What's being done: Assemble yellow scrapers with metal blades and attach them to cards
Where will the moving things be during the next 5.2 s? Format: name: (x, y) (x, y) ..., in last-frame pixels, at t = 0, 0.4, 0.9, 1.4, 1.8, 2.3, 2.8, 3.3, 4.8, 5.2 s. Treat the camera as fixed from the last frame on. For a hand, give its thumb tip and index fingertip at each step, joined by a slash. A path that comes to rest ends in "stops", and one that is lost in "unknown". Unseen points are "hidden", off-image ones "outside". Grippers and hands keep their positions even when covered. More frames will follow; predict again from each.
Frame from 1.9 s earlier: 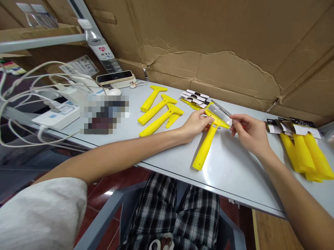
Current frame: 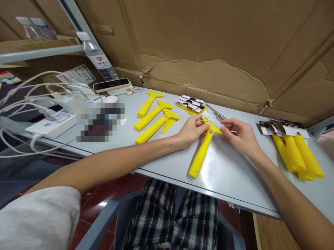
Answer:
yellow scraper handle: (203, 149) (203, 149) (197, 149) (198, 148) (198, 148) (198, 149) (197, 150) (195, 151) (203, 153) (206, 154)
left hand: (211, 126)/(210, 123) (211, 127)/(211, 123) (212, 122)/(210, 125) (211, 122)/(210, 123) (210, 121)/(209, 123) (211, 122)/(208, 124) (211, 123)/(210, 123) (209, 124)/(206, 126) (206, 120)/(207, 125) (205, 120)/(208, 125)

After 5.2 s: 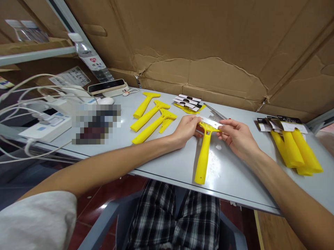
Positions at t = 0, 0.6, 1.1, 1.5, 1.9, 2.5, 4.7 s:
yellow scraper handle: (204, 153) (209, 153) stops
yellow blade clamp plate: (165, 126) (165, 126) (165, 126) (165, 126) (165, 126) (165, 126) (188, 117)
left hand: (202, 119)/(205, 123) (205, 121)/(207, 123) (202, 123)/(202, 114) (201, 121)/(201, 115) (200, 116)/(199, 110) (180, 114)/(184, 111) (182, 119)/(194, 117)

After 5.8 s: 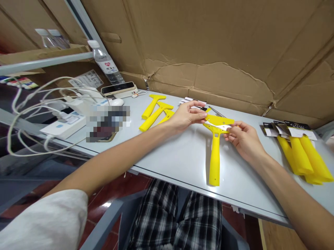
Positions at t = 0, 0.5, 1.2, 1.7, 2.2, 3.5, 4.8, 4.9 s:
yellow blade clamp plate: (220, 121) (214, 126) (212, 121) (214, 123) (215, 124) (216, 126) stops
left hand: (209, 115)/(205, 107) (207, 116)/(197, 114) (205, 112)/(194, 113) (207, 115)/(196, 116) (208, 116)/(195, 118) (208, 119)/(210, 117) stops

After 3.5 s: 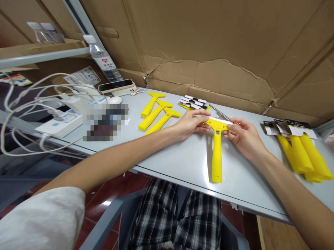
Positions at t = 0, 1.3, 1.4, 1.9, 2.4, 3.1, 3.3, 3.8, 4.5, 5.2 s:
yellow scraper handle: (217, 153) (217, 152) (217, 153) (216, 152) (216, 152) (218, 153) (220, 146) (219, 148) (218, 150) (215, 154)
metal scraper blade: (220, 121) (221, 120) (221, 120) (219, 119) (219, 120) (219, 122) (225, 115) (224, 117) (223, 119) (223, 122)
yellow blade clamp plate: (217, 125) (218, 124) (219, 124) (218, 124) (218, 124) (218, 127) (223, 120) (222, 121) (220, 123) (218, 126)
left hand: (209, 118)/(210, 115) (209, 118)/(212, 116) (210, 118)/(212, 116) (210, 117)/(212, 115) (209, 118)/(211, 118) (210, 121)/(211, 125) (208, 115)/(208, 120) (204, 126)/(207, 125) (198, 124)/(204, 126) (209, 122)/(212, 124)

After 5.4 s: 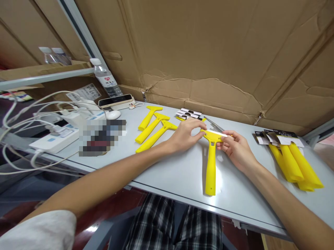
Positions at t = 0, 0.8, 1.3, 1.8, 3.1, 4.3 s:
yellow scraper handle: (211, 164) (210, 167) (210, 168) (210, 167) (197, 163) (198, 144)
left hand: (204, 132)/(206, 130) (205, 136)/(205, 133) (204, 136)/(206, 133) (205, 136)/(206, 132) (205, 133)/(203, 125) (204, 146)/(210, 129)
right hand: (220, 137)/(223, 134) (218, 139)/(220, 135) (217, 140)/(220, 135) (218, 141)/(219, 135) (215, 143)/(216, 136) (214, 144)/(218, 136)

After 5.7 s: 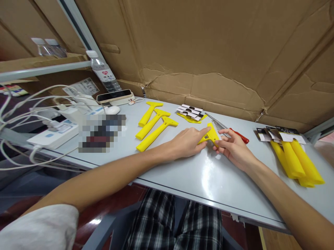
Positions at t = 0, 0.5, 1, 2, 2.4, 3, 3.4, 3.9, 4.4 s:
yellow scraper handle: (202, 140) (204, 140) (203, 140) (189, 143) (188, 144) (190, 146) (205, 139) (189, 151) (190, 154)
metal scraper blade: (217, 131) (216, 132) (217, 133) (218, 123) (216, 122) (218, 126) (221, 133) stops
yellow blade clamp plate: (213, 133) (213, 135) (213, 135) (213, 125) (212, 124) (214, 126) (218, 135) (218, 138) (217, 138)
left hand: (206, 143)/(211, 129) (205, 143)/(211, 130) (206, 143)/(211, 131) (210, 135)/(207, 134) (209, 134)/(203, 132) (211, 137)/(212, 135) (204, 141)/(213, 129) (211, 142)/(211, 129) (213, 142)/(214, 135)
right hand: (214, 142)/(219, 134) (216, 140)/(219, 134) (215, 141)/(219, 134) (222, 134)/(224, 131) (222, 136)/(220, 131) (222, 133)/(221, 129) (223, 128)/(219, 131) (219, 135)/(218, 132) (215, 139)/(218, 131)

